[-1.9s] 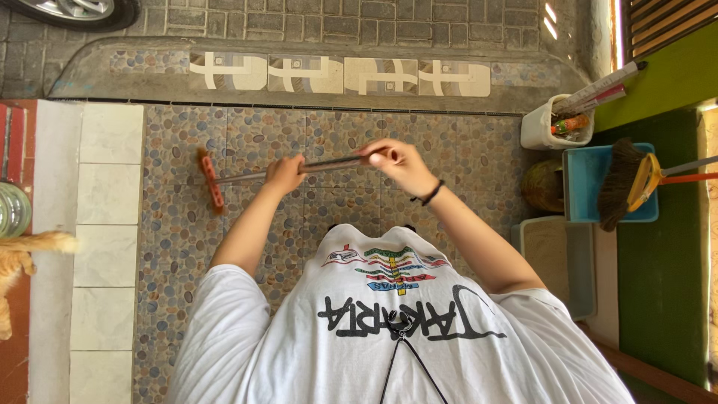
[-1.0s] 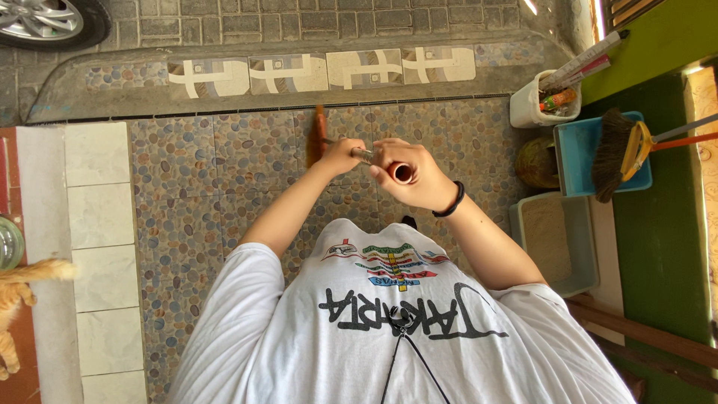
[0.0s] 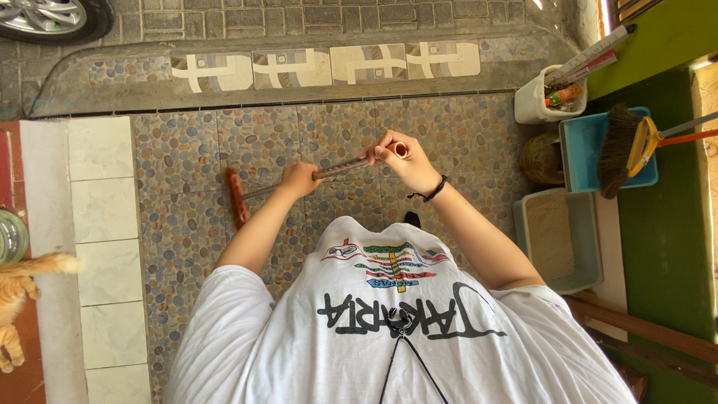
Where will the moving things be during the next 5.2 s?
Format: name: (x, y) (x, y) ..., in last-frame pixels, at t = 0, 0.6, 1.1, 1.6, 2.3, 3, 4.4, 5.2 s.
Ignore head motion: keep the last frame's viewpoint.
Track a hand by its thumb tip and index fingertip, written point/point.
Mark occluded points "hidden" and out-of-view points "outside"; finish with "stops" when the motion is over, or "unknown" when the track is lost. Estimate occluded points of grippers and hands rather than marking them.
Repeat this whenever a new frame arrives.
broom with orange head and metal handle: (322, 174) (368, 157) (386, 160) (327, 188) (383, 170) (368, 174) (361, 173) (372, 142)
left hand: (322, 179)/(314, 179) (377, 158)/(372, 159) (392, 160)/(376, 161) (330, 192)/(323, 196) (395, 166)/(383, 165) (365, 180)/(354, 184) (357, 181)/(347, 183) (379, 140)/(367, 142)
right hand: (378, 148)/(379, 155) (361, 188)/(380, 188) (463, 171)/(474, 181) (386, 155)/(392, 164) (379, 217)/(395, 212) (446, 134)/(454, 145) (434, 138)/(442, 148) (411, 174)/(426, 131)

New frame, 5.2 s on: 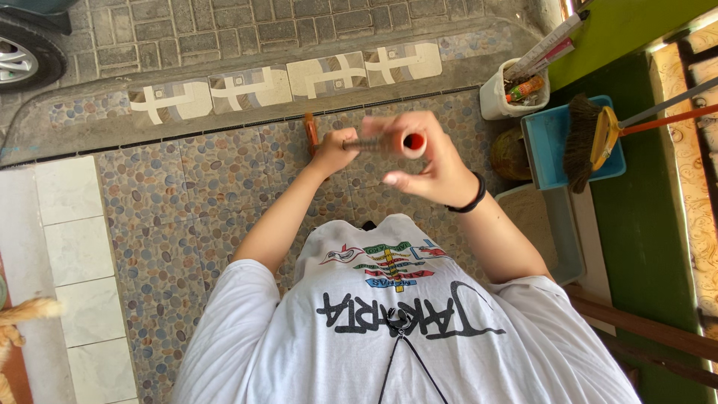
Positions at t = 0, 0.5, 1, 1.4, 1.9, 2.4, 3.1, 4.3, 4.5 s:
broom with orange head and metal handle: (356, 145) (363, 157) (395, 195) (427, 207) (420, 202) (389, 181) (397, 200) (375, 182) (378, 187)
left hand: (362, 143)/(352, 146) (384, 160)/(370, 169) (381, 164)/(371, 169) (409, 183)/(406, 187) (417, 201)/(412, 202) (411, 191)/(396, 188) (377, 175)/(376, 178) (348, 154)/(345, 157) (365, 168)/(356, 170)
right hand: (384, 177)/(392, 133) (364, 187)/(361, 171) (401, 211)/(406, 204) (427, 216)/(433, 210) (412, 202)/(414, 196) (385, 172)/(388, 165) (400, 213)/(408, 210) (382, 197)/(389, 194) (383, 202)/(390, 201)

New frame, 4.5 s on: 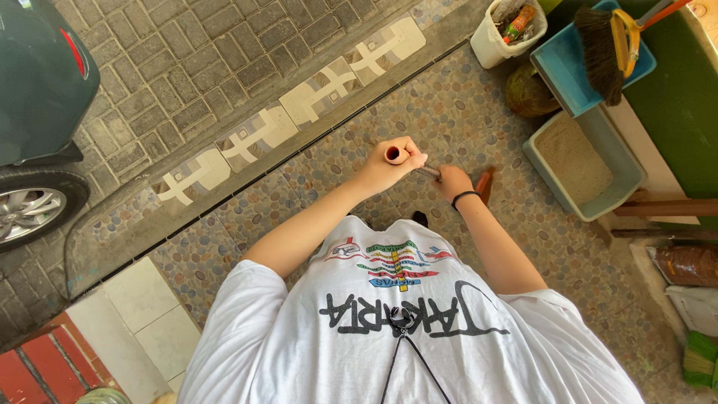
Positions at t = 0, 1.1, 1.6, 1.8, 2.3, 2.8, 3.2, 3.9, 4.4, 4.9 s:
broom with orange head and metal handle: (431, 171) (383, 139) (387, 159) (368, 145) (375, 128) (437, 144) (423, 145) (455, 94) (469, 93) (487, 71)
left hand: (423, 158)/(414, 162) (342, 109)/(338, 125) (386, 138)/(371, 147) (382, 140)/(366, 147) (356, 125)/(339, 141) (427, 134)/(422, 138) (457, 142)/(442, 147) (441, 66)/(439, 74) (499, 73)/(488, 80) (533, 52)/(516, 62)
right hand: (434, 182)/(440, 179) (388, 151)/(401, 147) (384, 169)/(388, 164) (367, 153)/(370, 151) (375, 137)/(379, 125) (437, 153)/(442, 149) (411, 136)/(406, 139) (451, 113)/(456, 107) (449, 111)/(451, 108) (463, 97)/(463, 85)

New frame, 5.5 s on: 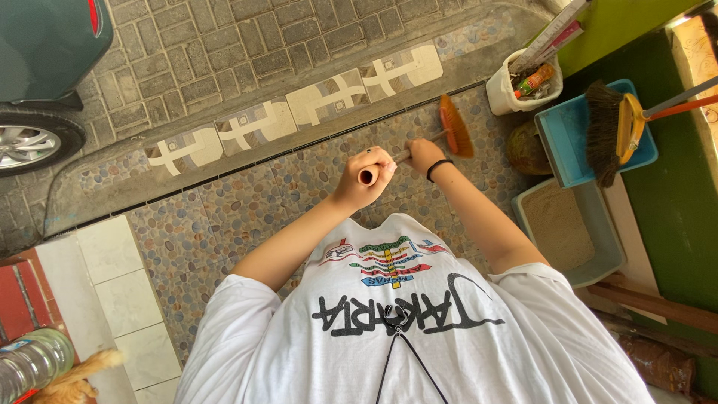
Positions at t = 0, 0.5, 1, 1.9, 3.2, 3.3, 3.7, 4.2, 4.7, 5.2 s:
broom with orange head and metal handle: (402, 156) (367, 175) (404, 179) (346, 191) (363, 180) (366, 162) (339, 170) (304, 219) (300, 231) (306, 219)
left hand: (393, 165)/(386, 171) (376, 197)/(356, 205) (369, 184)/(368, 193) (361, 230)/(345, 234) (311, 206)/(310, 181) (296, 187)/(298, 163) (355, 189)/(349, 175) (312, 226)/(307, 231) (316, 228)/(310, 232) (328, 195)/(323, 196)
right hand: (405, 161)/(408, 152) (361, 179)/(363, 169) (412, 182)/(420, 176) (349, 194)/(349, 186) (377, 184)/(378, 169) (369, 179)/(371, 161) (315, 202)/(320, 189) (323, 176)/(323, 174) (303, 199)/(310, 199) (290, 291)/(296, 275)

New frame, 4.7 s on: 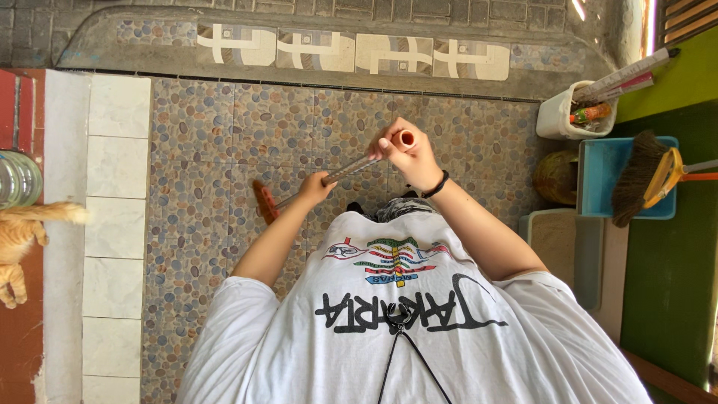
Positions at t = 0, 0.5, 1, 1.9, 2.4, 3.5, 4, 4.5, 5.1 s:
broom with orange head and metal handle: (335, 176) (357, 165) (375, 165) (422, 156) (467, 149) (469, 166) (475, 183) (407, 234) (450, 240)
left hand: (337, 182)/(329, 184) (369, 155)/(364, 154) (371, 172)/(365, 147) (404, 155)/(409, 142) (434, 156)/(437, 137) (443, 161)/(447, 149) (448, 181)/(444, 171) (392, 239)/(386, 236) (438, 217)/(440, 216)
right hand: (381, 142)/(386, 145) (349, 220)/(364, 207) (476, 124)/(487, 122) (457, 187)/(479, 181) (599, 110)/(605, 115) (532, 197)/(552, 196) (620, 150)/(626, 155) (467, 188)/(473, 195) (484, 331)/(498, 324)

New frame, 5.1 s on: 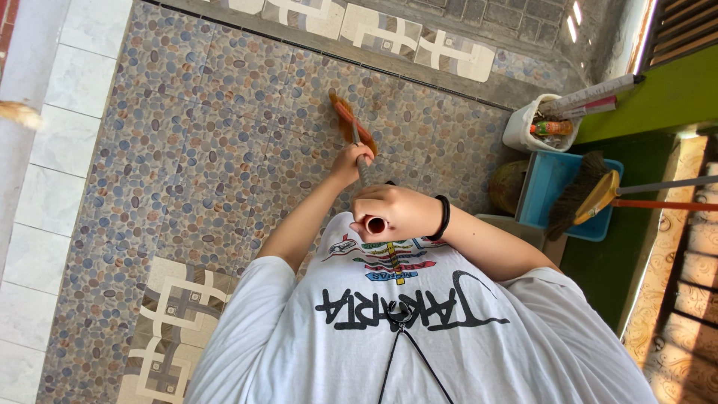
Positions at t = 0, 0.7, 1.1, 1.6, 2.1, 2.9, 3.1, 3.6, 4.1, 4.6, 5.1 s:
broom with orange head and metal handle: (362, 166) (340, 171) (353, 169) (365, 155) (375, 166) (434, 120) (462, 104) (441, 104) (439, 102) (489, 56) (417, 109)
left hand: (369, 158)/(371, 158) (338, 179)/(332, 174) (354, 173)/(359, 163) (377, 148)/(372, 142) (370, 173)/(367, 161) (421, 123)/(419, 121) (441, 109)/(441, 103) (415, 122)/(413, 107) (420, 116)/(422, 108) (463, 72)/(460, 63) (396, 127)/(390, 123)
right hand: (356, 232)/(369, 224) (409, 97)/(411, 112) (374, 163)/(389, 168) (352, 221)/(371, 209) (466, 115)/(472, 130) (467, 141)/(482, 133) (514, 126)/(532, 118) (559, 15)/(559, 33) (500, 69)/(506, 79) (615, 31)/(618, 47) (507, 39)/(512, 54)

